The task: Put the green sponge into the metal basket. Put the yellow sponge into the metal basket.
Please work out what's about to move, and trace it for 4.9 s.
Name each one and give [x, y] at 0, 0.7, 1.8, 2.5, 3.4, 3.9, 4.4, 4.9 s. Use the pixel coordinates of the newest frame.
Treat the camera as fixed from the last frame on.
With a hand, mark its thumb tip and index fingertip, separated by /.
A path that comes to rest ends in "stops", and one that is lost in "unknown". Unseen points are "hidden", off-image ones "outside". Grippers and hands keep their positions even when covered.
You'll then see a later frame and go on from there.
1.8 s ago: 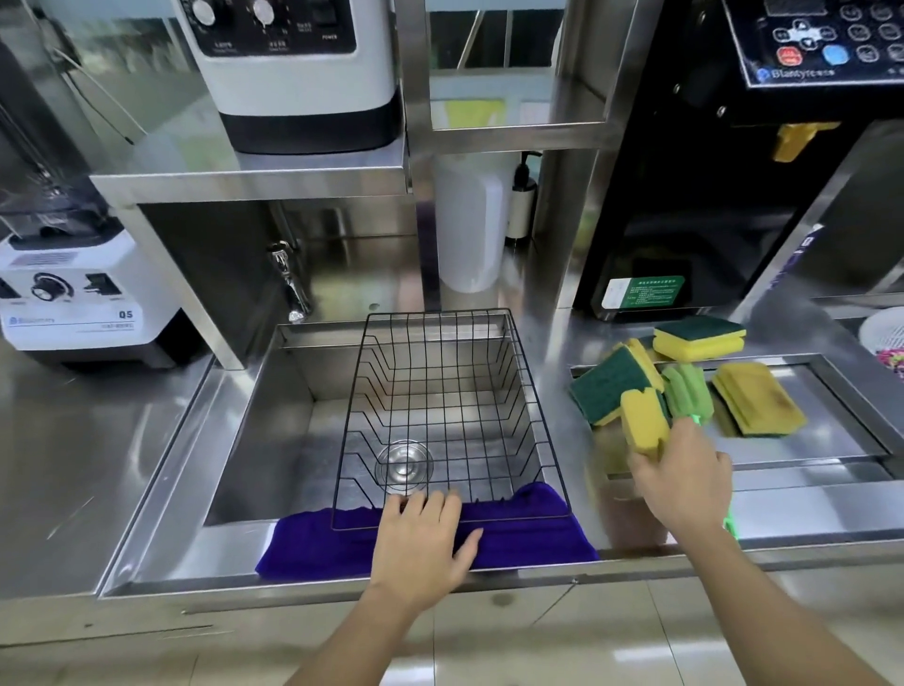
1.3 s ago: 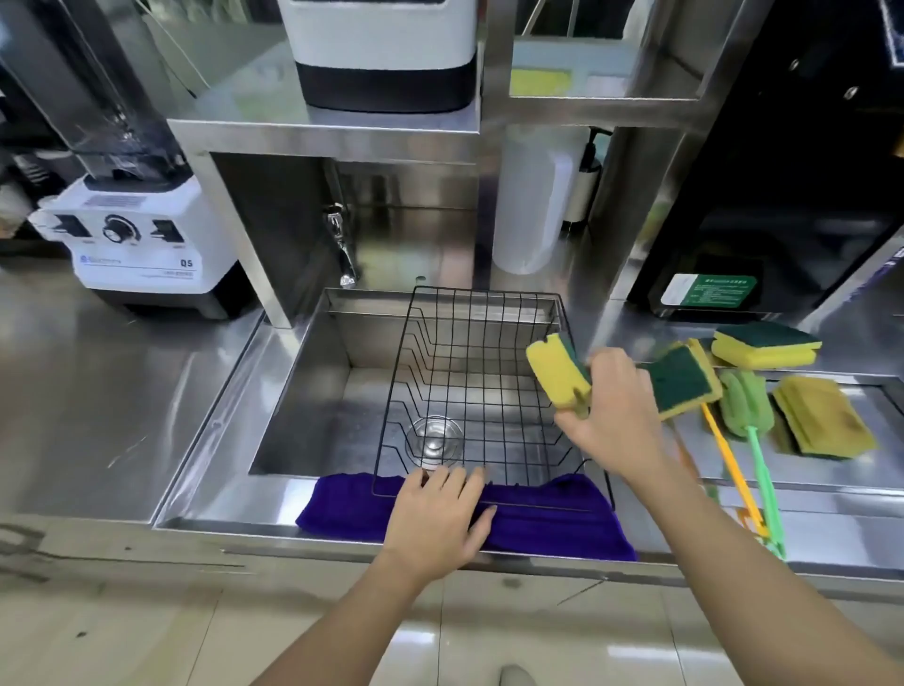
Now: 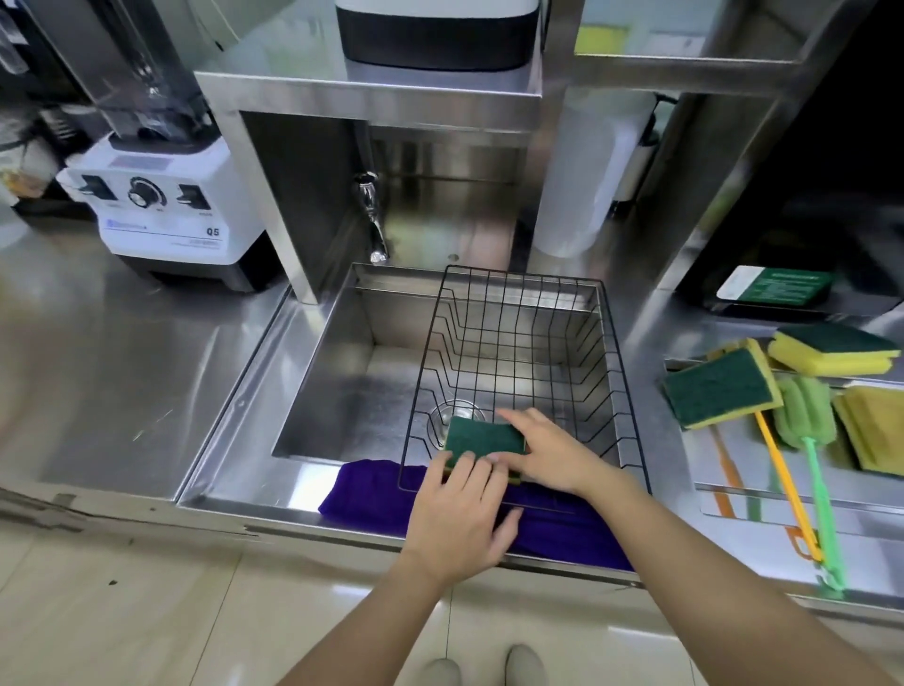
green and yellow sponge: [722, 385] [722, 385] [518, 351] [489, 395] stops
yellow sponge with green underside: [876, 427] [876, 427] [876, 427] [876, 427] [876, 427] [876, 427] [861, 448] [764, 310]
left hand: [516, 504]/[495, 470] [610, 522]/[589, 499] [500, 507]/[484, 480] [499, 506]/[485, 485] [645, 536]/[629, 482] [623, 552]/[606, 519] [626, 539]/[609, 511] [569, 517]/[551, 490]
right hand: [486, 454]/[491, 407] [729, 370]/[788, 345] [544, 349]/[562, 321] [515, 400]/[519, 369] [729, 368]/[718, 360] [862, 452]/outside [838, 460]/outside [732, 340]/[778, 327]

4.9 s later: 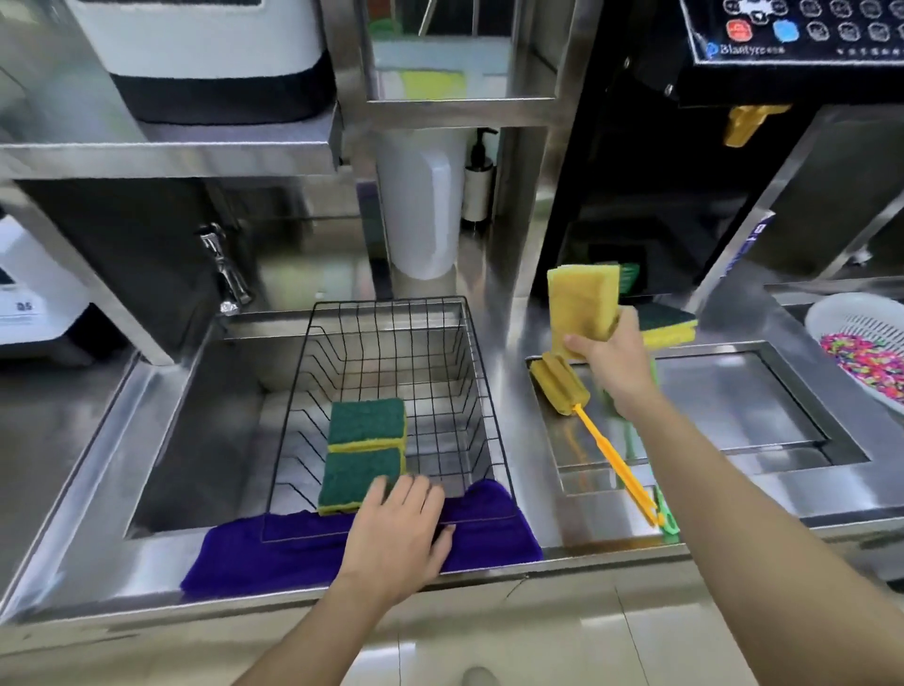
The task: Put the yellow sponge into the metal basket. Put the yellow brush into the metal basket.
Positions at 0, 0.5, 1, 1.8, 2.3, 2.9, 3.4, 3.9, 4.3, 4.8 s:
yellow sponge with green underside: [583, 304] [411, 343] [410, 379] [380, 372] [370, 382] [364, 387] stops
dark green and yellow sponge: [664, 324] [664, 324] [664, 324] [664, 324] [664, 324] [664, 324] [664, 324] [664, 324] [628, 291] [472, 317]
left hand: [449, 528]/[430, 506] [399, 532]/[386, 505] [404, 534]/[392, 506] [402, 530]/[392, 503] [397, 526]/[387, 506] [399, 527]/[389, 510] [498, 540]/[474, 499] [523, 521]/[492, 513] [520, 531]/[494, 514] [420, 510]/[400, 500]
right hand: [562, 335]/[596, 317] [425, 370]/[439, 341] [419, 377]/[425, 384] [415, 366]/[402, 338] [378, 392]/[383, 362] [377, 383]/[394, 350] [531, 311]/[531, 301] [655, 317]/[696, 357] [639, 288]/[644, 280] [488, 307]/[489, 297]

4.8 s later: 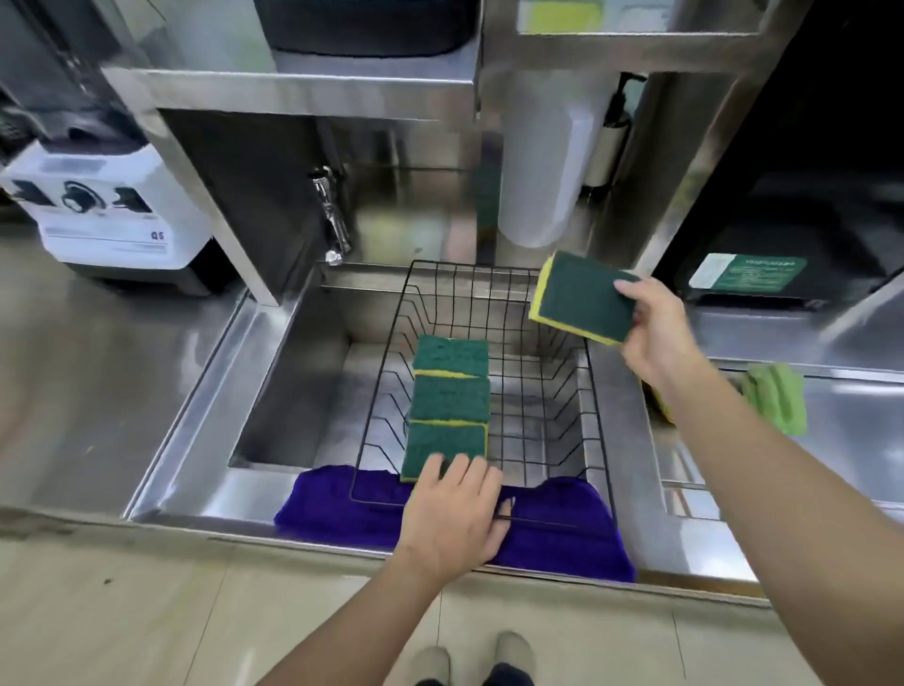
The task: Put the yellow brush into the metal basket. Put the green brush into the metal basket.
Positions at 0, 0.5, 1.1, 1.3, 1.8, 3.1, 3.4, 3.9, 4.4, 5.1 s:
dark green and yellow sponge: [583, 297] [492, 298] [465, 319] stops
yellow sponge brush: hidden hidden hidden hidden hidden [544, 362] [508, 383] stops
left hand: [504, 497]/[484, 482] [496, 501]/[479, 484] [500, 504]/[486, 485] [499, 504]/[484, 489] [506, 514]/[479, 492] [508, 526]/[479, 500] [508, 526]/[482, 501] [510, 529]/[485, 502] [575, 538]/[553, 503] [593, 528]/[574, 498]
right hand: [610, 289]/[613, 277] [497, 295]/[513, 283] [472, 314]/[496, 304] [482, 325]/[502, 320] [593, 327]/[589, 321] [539, 375]/[530, 368] [505, 402]/[502, 379] [499, 405]/[501, 392] [633, 367]/[626, 356] [778, 461]/[781, 455]

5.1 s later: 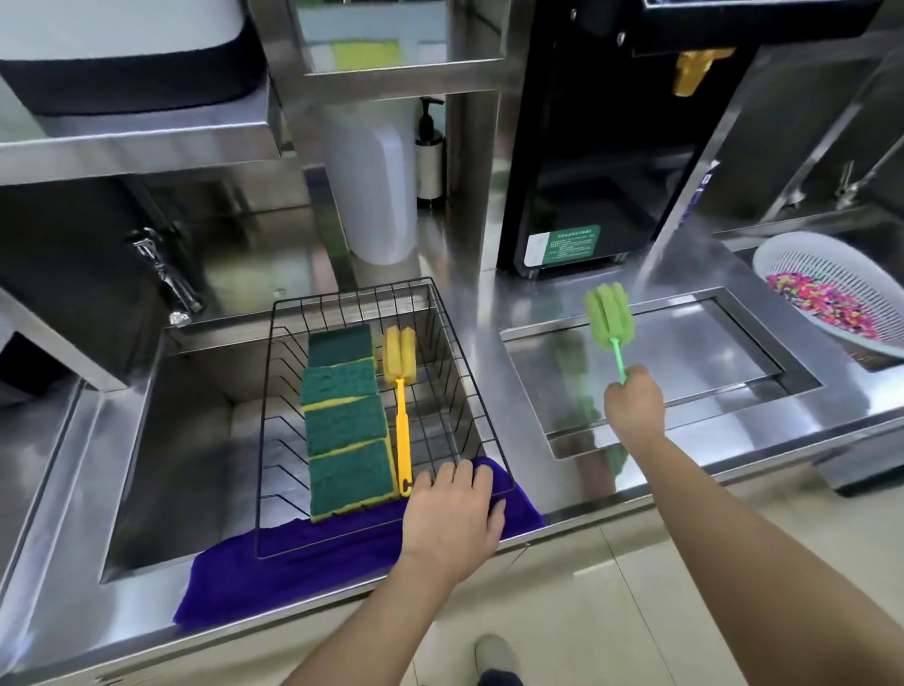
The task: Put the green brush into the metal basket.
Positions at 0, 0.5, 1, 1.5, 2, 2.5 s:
green sponge brush: [619, 358] [463, 339] [437, 383] [436, 391] [436, 401] [436, 403]
left hand: [499, 495]/[479, 476] [465, 522]/[445, 494] [453, 523]/[430, 505] [405, 369]/[391, 340] [427, 380]/[403, 307] [405, 379]/[390, 336]
right hand: [621, 388]/[624, 383] [453, 358]/[461, 357] [432, 424]/[439, 388] [429, 345]/[436, 325] [415, 375]/[415, 305] [417, 367]/[408, 313]

